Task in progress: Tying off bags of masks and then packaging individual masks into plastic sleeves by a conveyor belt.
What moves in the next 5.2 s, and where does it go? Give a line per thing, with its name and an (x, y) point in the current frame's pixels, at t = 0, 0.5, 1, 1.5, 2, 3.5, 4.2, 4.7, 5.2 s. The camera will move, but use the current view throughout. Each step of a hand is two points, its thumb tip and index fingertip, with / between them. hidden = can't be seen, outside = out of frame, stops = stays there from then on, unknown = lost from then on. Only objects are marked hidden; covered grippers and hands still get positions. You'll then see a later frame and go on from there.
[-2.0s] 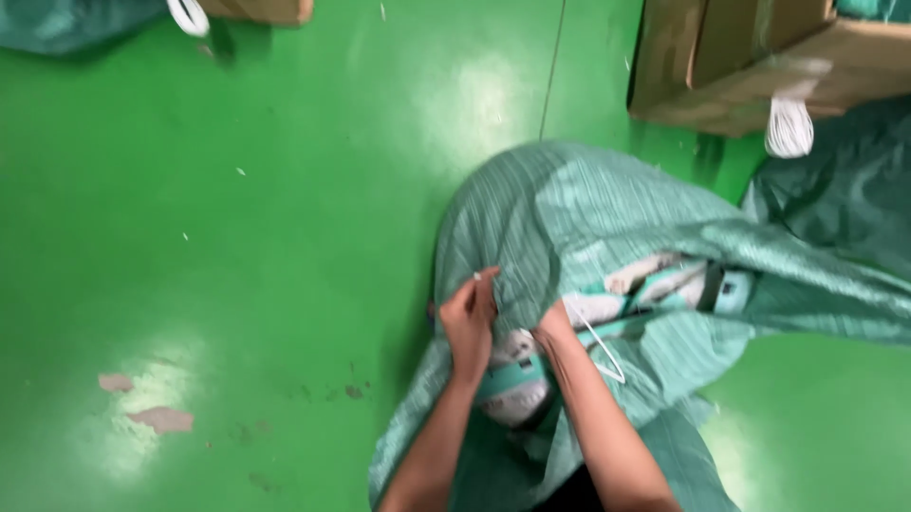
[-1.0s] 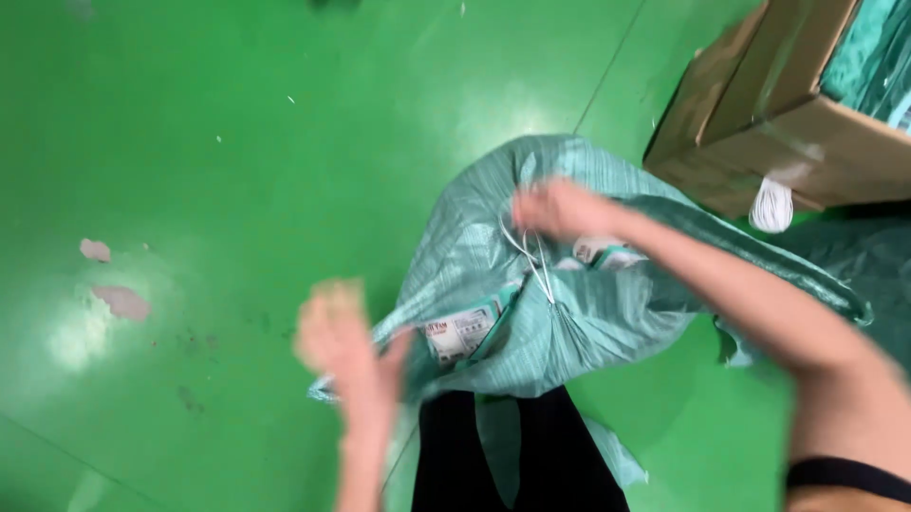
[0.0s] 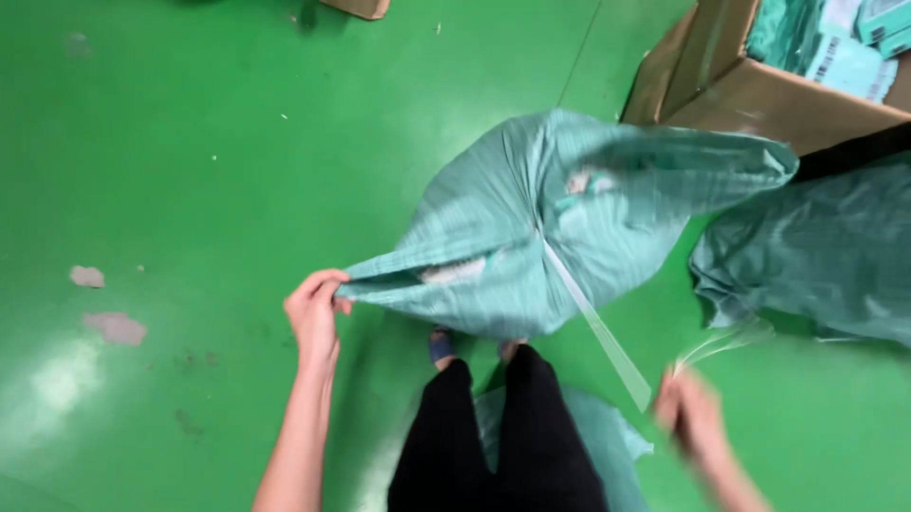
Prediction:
filled green woven sack: (548, 228) (518, 206) (529, 271) (534, 286) (526, 259) (560, 328) (585, 308) (565, 275) (501, 321)
white tying string: (598, 327) (531, 238) (531, 238) (531, 238) (531, 238) (531, 238) (561, 349) (536, 330) (491, 359)
left hand: (346, 289)/(355, 282) (429, 303)/(375, 253) (489, 318)/(476, 305) (433, 344)/(428, 327) (410, 430)/(419, 419) (493, 403)/(488, 322) (522, 334)/(501, 349) (515, 339)/(506, 322) (469, 374)/(469, 363)
right hand: (672, 367)/(662, 382) (531, 288)/(556, 221) (503, 323)/(500, 302) (496, 347)/(498, 299) (459, 378)/(452, 321) (414, 407)/(423, 364) (579, 393)/(586, 394) (389, 363)/(384, 345) (378, 411)/(377, 410)

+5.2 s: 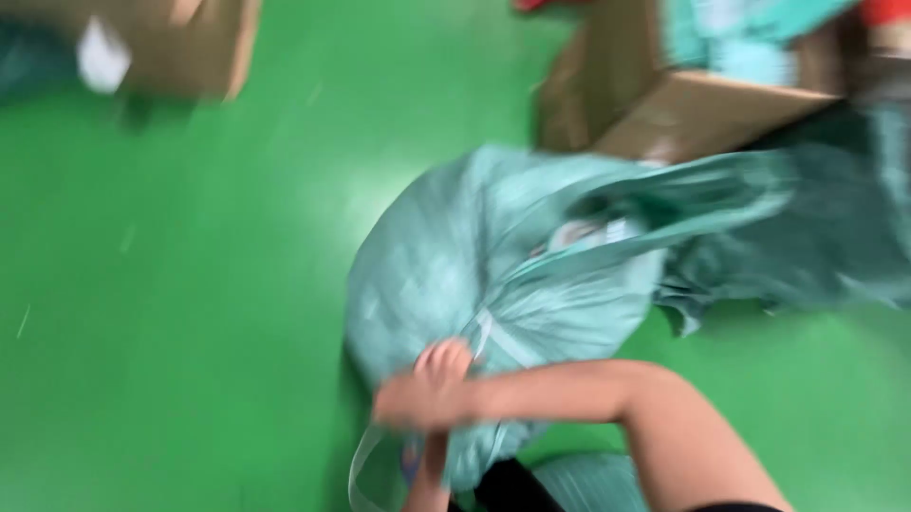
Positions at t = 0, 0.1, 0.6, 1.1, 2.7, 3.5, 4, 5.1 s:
filled green woven sack: (491, 292) (482, 282) (590, 296) (553, 272) (528, 288) (553, 311) (567, 314) (557, 326)
white tying string: (487, 334) (487, 330) (563, 381) (532, 349) (518, 351) (531, 374) (557, 403) (505, 430)
left hand: (472, 354)/(469, 343) (465, 357)/(461, 358) (481, 367)/(491, 383) (488, 479)/(477, 458) (452, 346)/(464, 351) (506, 404)/(509, 395) (512, 381)/(521, 370) (508, 392)/(501, 384)
right hand: (381, 418)/(382, 417) (393, 418)/(398, 417) (574, 375)/(574, 391) (375, 396)/(376, 394) (494, 394)/(488, 386) (547, 333)/(543, 338) (527, 400)/(531, 395) (483, 486)/(478, 481)

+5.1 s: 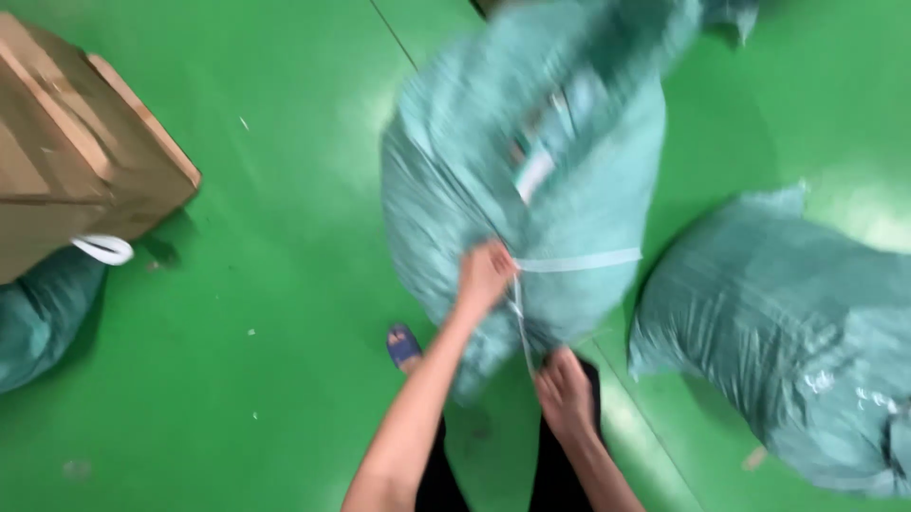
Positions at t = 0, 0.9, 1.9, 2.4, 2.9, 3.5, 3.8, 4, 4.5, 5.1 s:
filled green woven sack: (524, 178) (495, 197) (521, 221) (520, 308) (523, 332) (482, 313) (496, 319) (496, 320) (465, 344) (454, 340)
white tying string: (520, 292) (557, 331) (557, 331) (557, 331) (557, 331) (557, 331) (580, 440) (484, 384) (478, 224) (584, 189)
left hand: (521, 262)/(511, 260) (557, 126)/(578, 102) (411, 113)/(545, 65) (429, 231)/(440, 226) (492, 262)/(555, 287) (466, 293)/(490, 306) (489, 303)/(499, 319) (478, 304)/(480, 309) (439, 312)/(460, 316) (382, 276)/(423, 291)
right hand: (563, 349)/(554, 348) (489, 142)/(511, 129) (452, 131)/(456, 128) (463, 223)/(557, 249) (496, 219)/(522, 236) (559, 394)/(588, 427) (556, 484)/(544, 473) (415, 374)/(405, 372) (500, 135)/(511, 129) (517, 201)/(557, 212)

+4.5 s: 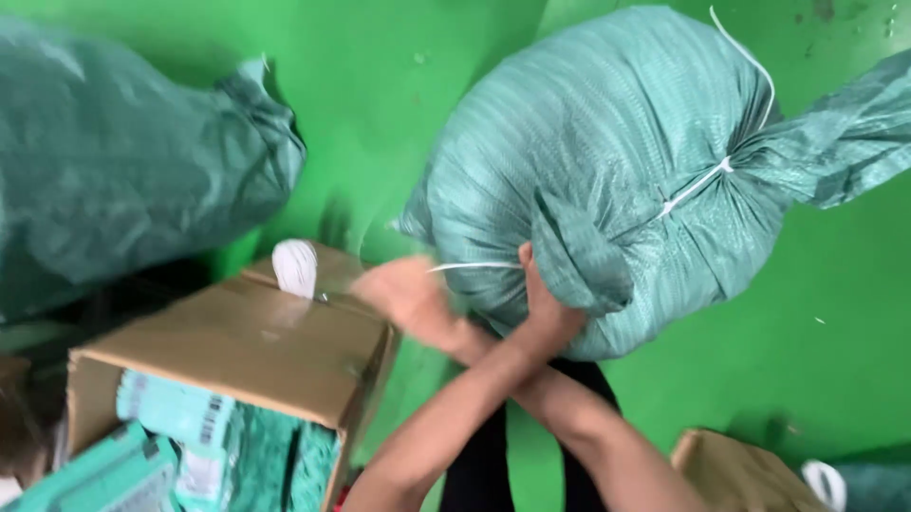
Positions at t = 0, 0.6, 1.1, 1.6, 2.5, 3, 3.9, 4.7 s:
filled green woven sack: (598, 178) (596, 172) (593, 232) (579, 182) (557, 187) (614, 187) (614, 187) (611, 215)
white tying string: (477, 266) (410, 237) (567, 275) (675, 229) (631, 227) (676, 238) (671, 251) (658, 274)
left hand: (586, 272)/(582, 248) (564, 314)/(563, 269) (591, 374)/(595, 349) (578, 310)/(576, 291) (543, 266)/(540, 286) (654, 495)/(674, 491) (658, 286)/(665, 262) (623, 342)/(630, 313)
right hand: (384, 295)/(372, 286) (444, 272)/(435, 231) (578, 191)/(595, 211) (494, 406)/(491, 401) (667, 247)/(640, 253) (440, 228)/(443, 228) (640, 288)/(642, 285) (618, 327)/(610, 321)

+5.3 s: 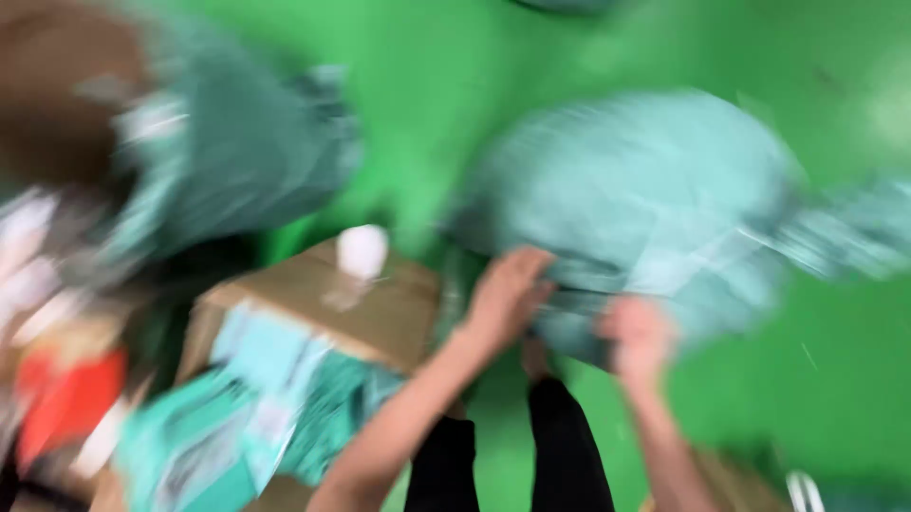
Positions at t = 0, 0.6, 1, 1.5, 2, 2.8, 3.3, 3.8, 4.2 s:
filled green woven sack: (633, 213) (621, 269) (621, 269) (621, 269) (621, 269) (621, 269) (621, 269) (621, 269) (663, 158)
orange tape dispenser: hidden (65, 319) (8, 287) (367, 356) (416, 470) (712, 432) (809, 462) (811, 334) (786, 344)
white mask with handwritten label: hidden (109, 239) (109, 239) (149, 207) (393, 258) (617, 258) stops
left hand: (548, 279)/(547, 253) (74, 494)/(70, 481) outside (76, 227)/(65, 225) (295, 336)/(297, 330) (727, 370)/(729, 365) outside (636, 28)/outside (688, 309)/(738, 279)
right hand: (620, 306)/(614, 325) (144, 331)/(73, 297) (59, 323)/(50, 271) (384, 408)/(385, 376) outside/(442, 468) (714, 485)/(746, 431) (822, 498)/(849, 467) (817, 353)/(829, 324) (758, 360)/(784, 332)

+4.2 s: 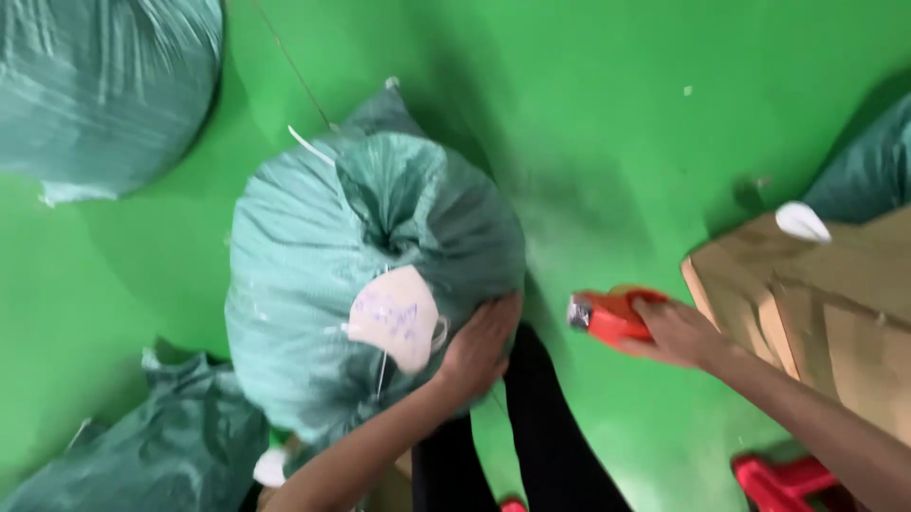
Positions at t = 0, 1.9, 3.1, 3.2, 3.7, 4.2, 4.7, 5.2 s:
filled green woven sack: (373, 284) outside hidden hidden hidden hidden hidden hidden
orange tape dispenser: (616, 316) outside outside stops
right hand: (611, 346)/(612, 299) outside outside outside outside outside outside outside

